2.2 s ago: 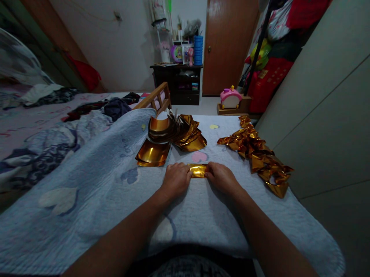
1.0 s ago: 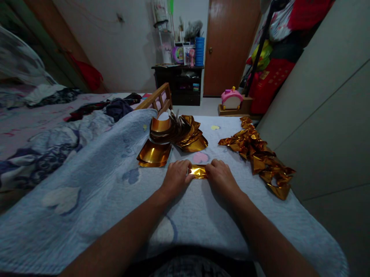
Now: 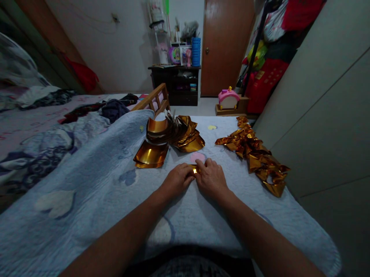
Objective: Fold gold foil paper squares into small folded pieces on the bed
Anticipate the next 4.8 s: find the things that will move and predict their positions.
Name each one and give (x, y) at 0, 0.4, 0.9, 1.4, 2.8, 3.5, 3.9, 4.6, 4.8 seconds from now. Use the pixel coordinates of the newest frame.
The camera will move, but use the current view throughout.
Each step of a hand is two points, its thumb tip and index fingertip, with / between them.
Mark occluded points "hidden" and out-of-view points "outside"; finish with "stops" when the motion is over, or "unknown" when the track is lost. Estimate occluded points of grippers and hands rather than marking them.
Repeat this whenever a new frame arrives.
gold foil paper square with white backing: (195, 170) (200, 172) (201, 173) (198, 171) (198, 174) (197, 172) (198, 172) (198, 178) (199, 176)
left hand: (192, 178)/(194, 178) (192, 178)/(193, 177) (193, 180)/(194, 179) (195, 176)/(196, 177) (196, 177)/(195, 179) (190, 176)/(190, 174) (195, 176)/(193, 176) (196, 169)/(197, 166) (196, 170)/(198, 165)
right hand: (195, 172)/(196, 163) (207, 174)/(209, 155) (209, 172)/(208, 168) (202, 174)/(201, 174) (201, 178)/(203, 177) (206, 177)/(204, 178) (205, 175)/(204, 173) (202, 171)/(202, 168) (203, 170)/(203, 167)

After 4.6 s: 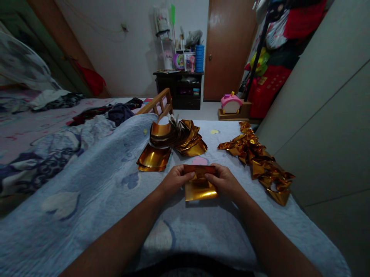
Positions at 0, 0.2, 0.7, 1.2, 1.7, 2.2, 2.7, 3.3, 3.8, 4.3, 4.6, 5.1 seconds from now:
gold foil paper square with white backing: (200, 183) (201, 181) (204, 176) (196, 164) (198, 169) (201, 171) (200, 171) (198, 169) (198, 165) stops
left hand: (198, 174)/(199, 171) (198, 175)/(200, 170) (198, 177)/(195, 179) (201, 175)/(201, 172) (198, 171)/(199, 166) (194, 170)/(191, 158) (195, 173)/(197, 168) (193, 171)/(194, 166) (196, 174)/(197, 168) (200, 179)/(200, 170) stops
right hand: (204, 176)/(204, 173) (205, 175)/(205, 172) (209, 171)/(210, 171) (199, 183)/(198, 174) (207, 167)/(208, 163) (208, 166)/(207, 166) (210, 166)/(211, 157) (206, 180)/(203, 173) (204, 175)/(206, 177) (206, 170)/(210, 170) (205, 170)/(211, 158) (206, 168)/(204, 168)

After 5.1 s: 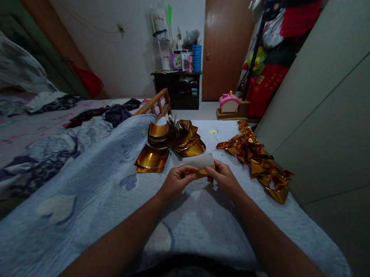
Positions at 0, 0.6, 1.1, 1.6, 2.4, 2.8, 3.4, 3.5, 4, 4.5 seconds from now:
right hand: (205, 168)/(203, 168) (205, 169)/(204, 170) (205, 170)/(203, 170) (205, 170)/(204, 169) (205, 169)/(208, 172) (205, 169)/(208, 173) (204, 171)/(208, 175) stops

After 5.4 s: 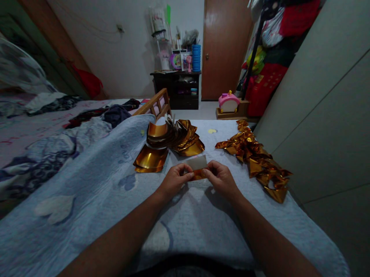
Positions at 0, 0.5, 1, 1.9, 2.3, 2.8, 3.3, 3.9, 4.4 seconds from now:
gold foil paper square with white backing: (197, 168) (197, 167) (199, 171) (197, 174) (196, 175) stops
left hand: (196, 175)/(192, 174) (196, 173)/(189, 169) (194, 174)/(193, 174) (189, 176)/(192, 174) (194, 180)/(196, 180) (196, 181)/(195, 179) (191, 178)/(193, 178) (191, 184)/(190, 176) (190, 185)/(187, 178)
right hand: (203, 171)/(206, 175) (206, 168)/(210, 174) (206, 169)/(209, 174) (207, 172)/(208, 167) (200, 174)/(200, 176) (201, 173)/(200, 175) (197, 176)/(200, 175) (193, 180)/(200, 175) (193, 178)/(201, 174)

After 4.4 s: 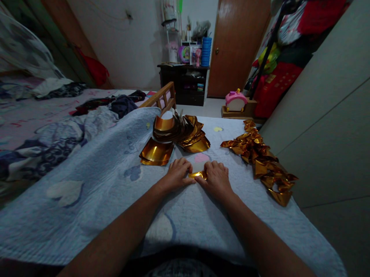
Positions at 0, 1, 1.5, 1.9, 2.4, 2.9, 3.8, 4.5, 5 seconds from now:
gold foil paper square with white backing: (198, 172) (201, 172) (201, 170) (202, 163) (202, 162) (201, 162) (204, 163) (204, 170) (203, 162)
left hand: (194, 181)/(191, 174) (193, 181)/(192, 174) (194, 179)/(193, 166) (197, 169)/(196, 160) (195, 167)/(197, 162) (197, 167)/(198, 165) (196, 167)/(194, 168) (197, 174)/(199, 175) (198, 171)/(196, 164)
right hand: (196, 174)/(205, 171) (212, 170)/(215, 167) (210, 171)/(213, 170) (210, 167)/(213, 165) (206, 170)/(202, 164) (209, 165)/(208, 174) (209, 168)/(211, 169) (206, 167)/(208, 166) (208, 167)/(210, 161)

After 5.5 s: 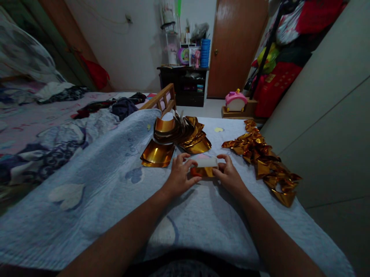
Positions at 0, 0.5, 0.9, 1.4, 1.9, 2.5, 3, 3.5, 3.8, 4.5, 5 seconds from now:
left hand: (198, 178)/(197, 166) (199, 177)/(196, 176) (199, 178)/(198, 174) (197, 174)/(197, 174) (197, 173)/(196, 174) (197, 173)/(197, 172) (197, 173)/(197, 172) (197, 173)/(197, 173) (197, 173)/(197, 173) (195, 173)/(194, 171) (197, 175)/(193, 170)
right hand: (212, 170)/(216, 159) (213, 173)/(212, 168) (214, 175)/(211, 175) (214, 174)/(211, 173) (215, 172)/(212, 172) (216, 172)/(215, 163) (216, 172)/(216, 164) (214, 171)/(211, 173) (206, 173)/(207, 176) (202, 174)/(206, 173) (202, 174)/(206, 172)

